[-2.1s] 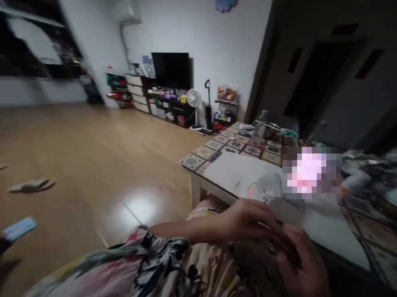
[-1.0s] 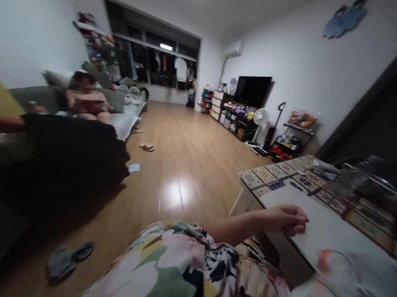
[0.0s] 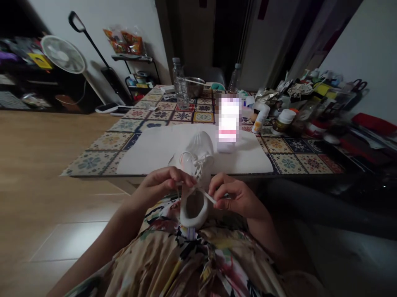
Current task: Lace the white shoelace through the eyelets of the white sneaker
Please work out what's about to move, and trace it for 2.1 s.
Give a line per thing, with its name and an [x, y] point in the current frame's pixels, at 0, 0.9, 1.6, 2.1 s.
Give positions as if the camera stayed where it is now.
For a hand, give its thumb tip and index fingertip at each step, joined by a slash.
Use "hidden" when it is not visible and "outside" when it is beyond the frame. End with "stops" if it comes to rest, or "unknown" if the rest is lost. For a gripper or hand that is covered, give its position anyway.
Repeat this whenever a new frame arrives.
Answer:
white shoelace: [200, 188] [194, 181] [196, 181] [196, 185]
left hand: [173, 185]/[174, 190] [186, 184]/[185, 185] [186, 191]/[187, 196] [193, 190]/[193, 190]
right hand: [215, 209]/[214, 211] [207, 201]/[210, 198] [207, 198]/[207, 198] [197, 189]/[192, 188]

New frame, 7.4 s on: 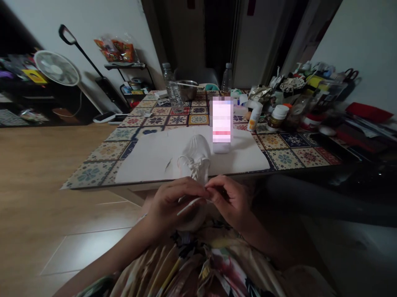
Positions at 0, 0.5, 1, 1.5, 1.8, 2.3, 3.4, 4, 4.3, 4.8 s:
left hand: [202, 197]/[207, 202] [201, 192]/[198, 194] [191, 178]/[185, 186] [148, 162]/[144, 174] [181, 196]/[181, 199] [164, 207]/[166, 211] [195, 192]/[194, 192] [193, 191]/[192, 191] [193, 191]/[190, 191] [192, 190]/[188, 191]
right hand: [209, 193]/[206, 193] [209, 198]/[201, 198] [214, 197]/[212, 200] [237, 191]/[238, 197] [208, 193]/[212, 197] [212, 207]/[214, 206] [200, 185]/[201, 188] [197, 194]/[194, 198] [208, 190]/[204, 191] [212, 185]/[212, 189]

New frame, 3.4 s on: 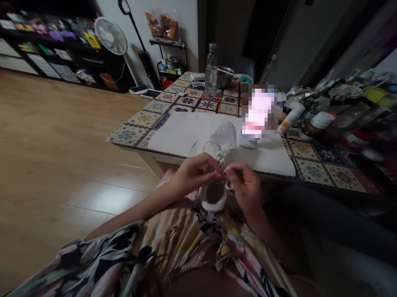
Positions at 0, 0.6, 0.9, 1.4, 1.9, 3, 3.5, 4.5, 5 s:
white shoelace: [224, 172] [220, 171] [222, 171] [224, 173] [221, 170] [216, 168] [217, 173] [218, 183] [213, 197]
left hand: [221, 175]/[219, 175] [219, 174]/[217, 173] [220, 173]/[216, 173] [219, 173]/[214, 173] [220, 172]/[216, 170] [216, 157]/[213, 149] [213, 185]/[216, 173] [211, 193]/[211, 196] [167, 208]/[167, 205]
right hand: [226, 170]/[226, 173] [221, 178]/[217, 180] [232, 178]/[228, 177] [237, 174]/[236, 178] [221, 180]/[220, 175] [217, 193]/[219, 197] [223, 187]/[221, 191] [244, 135]/[248, 125] [214, 188]/[212, 184]

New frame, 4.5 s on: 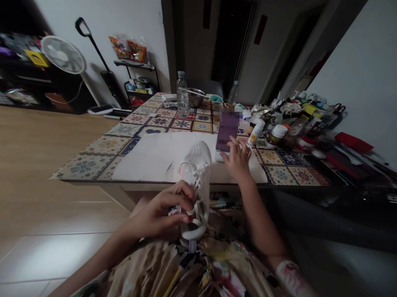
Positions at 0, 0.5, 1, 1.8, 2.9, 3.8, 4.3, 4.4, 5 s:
white shoelace: [196, 208] [192, 225] [194, 205] [199, 204] [198, 194] [198, 189] [198, 197] stops
left hand: [189, 221]/[190, 223] [135, 255]/[137, 250] [107, 262]/[113, 261] [204, 215]/[200, 194] [200, 220]/[204, 221] [172, 173]/[168, 184] [170, 179]/[170, 181] [181, 191]/[182, 192] [180, 205]/[178, 207]
right hand: [219, 153]/[221, 143] [193, 213]/[191, 209] [209, 227]/[208, 228] [203, 221]/[195, 214] [203, 221]/[200, 211] [237, 191]/[244, 205] [225, 194]/[231, 203] [215, 193]/[217, 200] [221, 202]/[221, 204]

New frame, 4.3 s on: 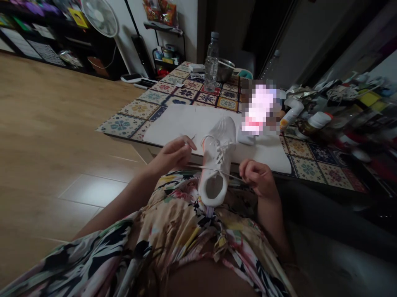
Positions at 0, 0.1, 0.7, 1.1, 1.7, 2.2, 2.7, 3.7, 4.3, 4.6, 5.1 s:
white shoelace: [218, 170] [218, 169] [220, 169] [221, 166] [222, 165] [221, 164] [220, 164] [216, 171] [224, 180] [221, 175] [219, 176]
left hand: [195, 147]/[193, 150] [203, 161]/[203, 162] [203, 172]/[200, 174] [222, 172]/[220, 172] [221, 172]/[217, 173] [220, 169]/[220, 168] [222, 168]/[218, 168] [209, 161]/[207, 162] [216, 176]/[216, 176] [216, 174]/[215, 175] [200, 176]/[193, 183]
right hand: [246, 173]/[250, 182] [235, 170]/[235, 177] [244, 179]/[241, 181] [223, 167]/[221, 167] [227, 164]/[229, 165] [223, 169]/[221, 170] [221, 173]/[219, 169] [221, 177]/[223, 178] [232, 173]/[229, 171] [222, 179]/[217, 175] [246, 190]/[239, 194]

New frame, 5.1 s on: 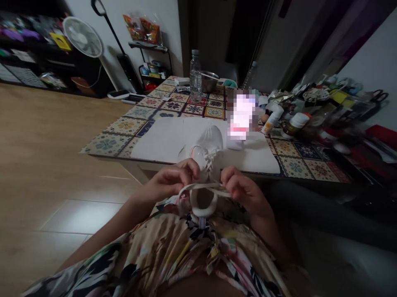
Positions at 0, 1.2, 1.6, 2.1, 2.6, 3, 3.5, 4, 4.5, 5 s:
white shoelace: [206, 186] [216, 186] [213, 189] [214, 175] [208, 178] [208, 177] [208, 175] [209, 176] [209, 171] [208, 172]
left hand: [187, 189]/[182, 196] [215, 201]/[218, 203] [210, 192]/[212, 195] [184, 150]/[177, 157] [171, 145]/[165, 151] [194, 180]/[192, 182] [193, 188]/[194, 194] [207, 180]/[205, 177] [209, 180]/[206, 180] [207, 179]/[209, 176]
right hand: [233, 197]/[228, 201] [223, 186]/[229, 184] [217, 196]/[215, 194] [249, 189]/[245, 190] [262, 196]/[258, 197] [219, 186]/[221, 188] [227, 187]/[224, 187] [209, 178]/[210, 177] [213, 174]/[212, 174] [210, 180]/[208, 179]

